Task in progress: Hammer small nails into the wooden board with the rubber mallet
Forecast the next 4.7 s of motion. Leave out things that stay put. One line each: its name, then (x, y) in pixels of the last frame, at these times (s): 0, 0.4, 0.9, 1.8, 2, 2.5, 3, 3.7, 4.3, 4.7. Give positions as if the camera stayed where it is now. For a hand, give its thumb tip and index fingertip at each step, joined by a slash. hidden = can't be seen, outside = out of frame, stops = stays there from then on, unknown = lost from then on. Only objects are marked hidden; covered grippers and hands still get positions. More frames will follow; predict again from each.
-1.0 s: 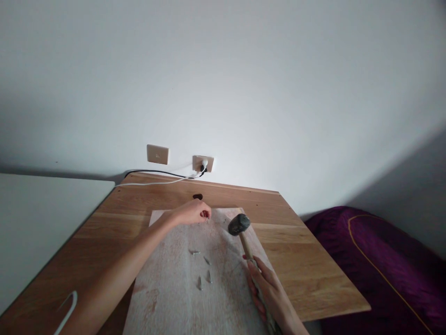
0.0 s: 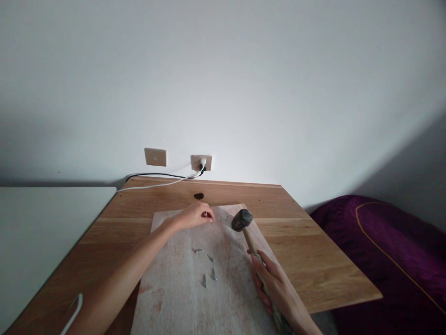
rubber mallet with wooden handle: (252, 248) (250, 246) (232, 242) (234, 241) (230, 242) (239, 252) (233, 240) (238, 252) (237, 251) (231, 241)
left hand: (212, 220)/(214, 222) (211, 220)/(215, 214) (210, 223)/(215, 211) (209, 224)/(214, 214) (210, 225)/(214, 212) (210, 220)/(214, 216) (211, 225)/(215, 211) (208, 221)/(210, 221) stops
right hand: (251, 256)/(247, 255) (250, 252)/(245, 251) (229, 250)/(226, 252) (229, 250)/(228, 247) (227, 245)/(225, 246) (239, 261)/(235, 260) (229, 245)/(226, 246) (237, 262)/(233, 259) (236, 260)/(233, 258) (226, 244)/(224, 244)

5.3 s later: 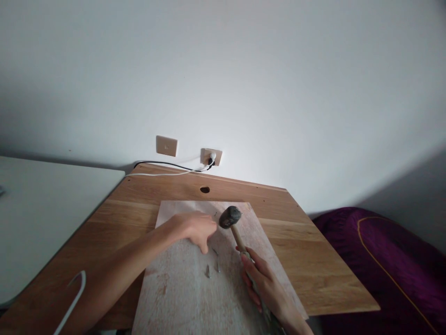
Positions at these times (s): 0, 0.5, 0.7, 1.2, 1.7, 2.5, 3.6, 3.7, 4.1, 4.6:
rubber mallet with wooden handle: (241, 246) (241, 246) (240, 246) (241, 247) (241, 247) (241, 246) (227, 239) (232, 239) (235, 248) (229, 235)
small metal nail: (206, 221) (209, 207) (208, 209) (208, 212) (208, 212) (208, 211) (203, 212) (206, 212) (209, 210) (204, 213)
left hand: (204, 252)/(202, 243) (202, 213)/(206, 216) (202, 212)/(207, 215) (205, 214)/(209, 219) (205, 214)/(208, 218) (209, 216)/(205, 214) (205, 220)/(209, 212) (207, 220)/(208, 212) (207, 215)/(206, 215) (204, 221)/(207, 213)
right hand: (240, 254)/(235, 253) (240, 254)/(234, 254) (240, 253)/(234, 254) (240, 253)/(234, 254) (240, 253)/(234, 254) (240, 253)/(234, 250) (224, 240)/(220, 238) (228, 241)/(223, 239) (234, 256)/(228, 256) (227, 239)/(222, 240)

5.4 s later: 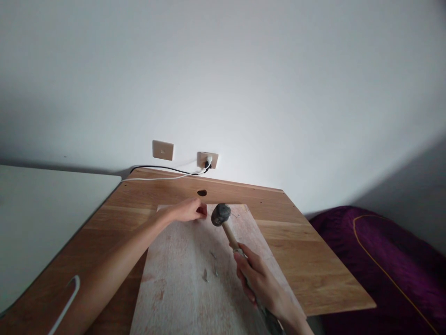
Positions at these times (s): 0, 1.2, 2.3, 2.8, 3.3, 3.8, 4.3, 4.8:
small metal nail: (212, 255) (212, 255) (216, 255) (194, 213) (191, 214) (189, 214) (194, 215) (198, 215)
left hand: (203, 218)/(204, 219) (203, 218)/(203, 220) (211, 262)/(215, 258) (194, 215)/(196, 217) (186, 217)/(195, 219) (188, 217)/(189, 221) (190, 216)/(195, 220) (193, 218)/(200, 225)
right hand: (234, 251)/(229, 250) (231, 249)/(226, 245) (235, 257)/(230, 256) (237, 257)/(230, 258) (236, 258)/(229, 257) (236, 258)/(231, 261) (235, 259)/(231, 264) (235, 259)/(230, 260)

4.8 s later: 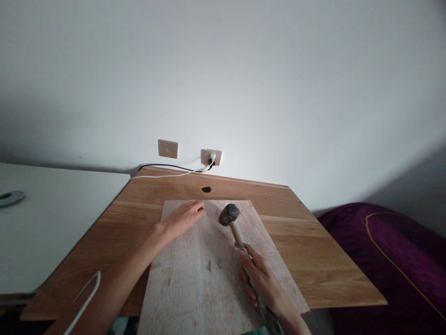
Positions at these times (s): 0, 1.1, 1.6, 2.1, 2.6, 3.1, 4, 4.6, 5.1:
rubber mallet with wooden handle: (240, 244) (239, 244) (238, 244) (238, 243) (222, 231) (229, 244) (230, 243) (219, 230) (229, 243)
left hand: (197, 212)/(204, 219) (202, 213)/(203, 213) (202, 212)/(204, 214) (203, 213)/(202, 214) (200, 216)/(203, 207) (199, 213)/(201, 215) (201, 212)/(199, 215) (201, 218)/(202, 207) (200, 213)/(200, 214)
right hand: (237, 249)/(233, 252) (237, 250)/(232, 248) (236, 250)/(232, 249) (237, 250)/(233, 249) (218, 233)/(215, 232) (226, 252)/(224, 250) (228, 249)/(225, 250) (216, 235)/(214, 232) (226, 251)/(223, 250)

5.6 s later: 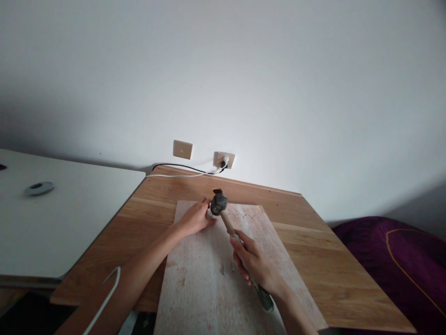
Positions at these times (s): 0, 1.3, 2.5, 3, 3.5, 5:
rubber mallet with wooden handle: (233, 234) (248, 247) (251, 251) (252, 251) (251, 250) (238, 250)
small metal nail: (222, 269) (222, 269) (205, 207) (207, 210) stops
left hand: (214, 220)/(214, 209) (219, 230)/(222, 225) (207, 207)/(208, 207) (207, 213)/(209, 213) stops
right hand: (230, 236)/(226, 235) (247, 253)/(241, 251) (251, 257)/(246, 264) (251, 257)/(245, 262) (251, 257)/(246, 265) (237, 257)/(232, 251)

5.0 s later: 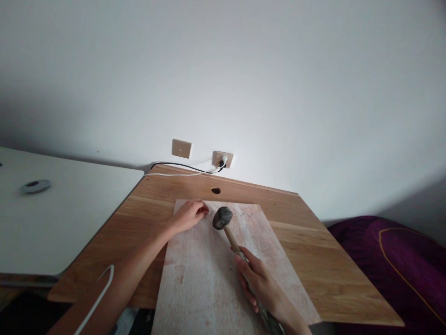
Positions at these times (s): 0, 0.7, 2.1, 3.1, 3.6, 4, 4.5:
rubber mallet with wooden handle: (236, 248) (224, 232) (240, 244) (246, 248) stops
small metal nail: (231, 265) (231, 265) (231, 265) (231, 265) (235, 265) (195, 209) (196, 211)
left hand: (206, 212)/(207, 214) (207, 218)/(207, 207) (206, 212)/(205, 215) (217, 228)/(218, 224) (229, 264)/(228, 270) (196, 209)/(197, 209) (196, 211)/(196, 214)
right hand: (235, 254)/(230, 249) (223, 236)/(219, 235) (238, 251)/(235, 245) (246, 255)/(240, 252) (247, 256)/(240, 253) stops

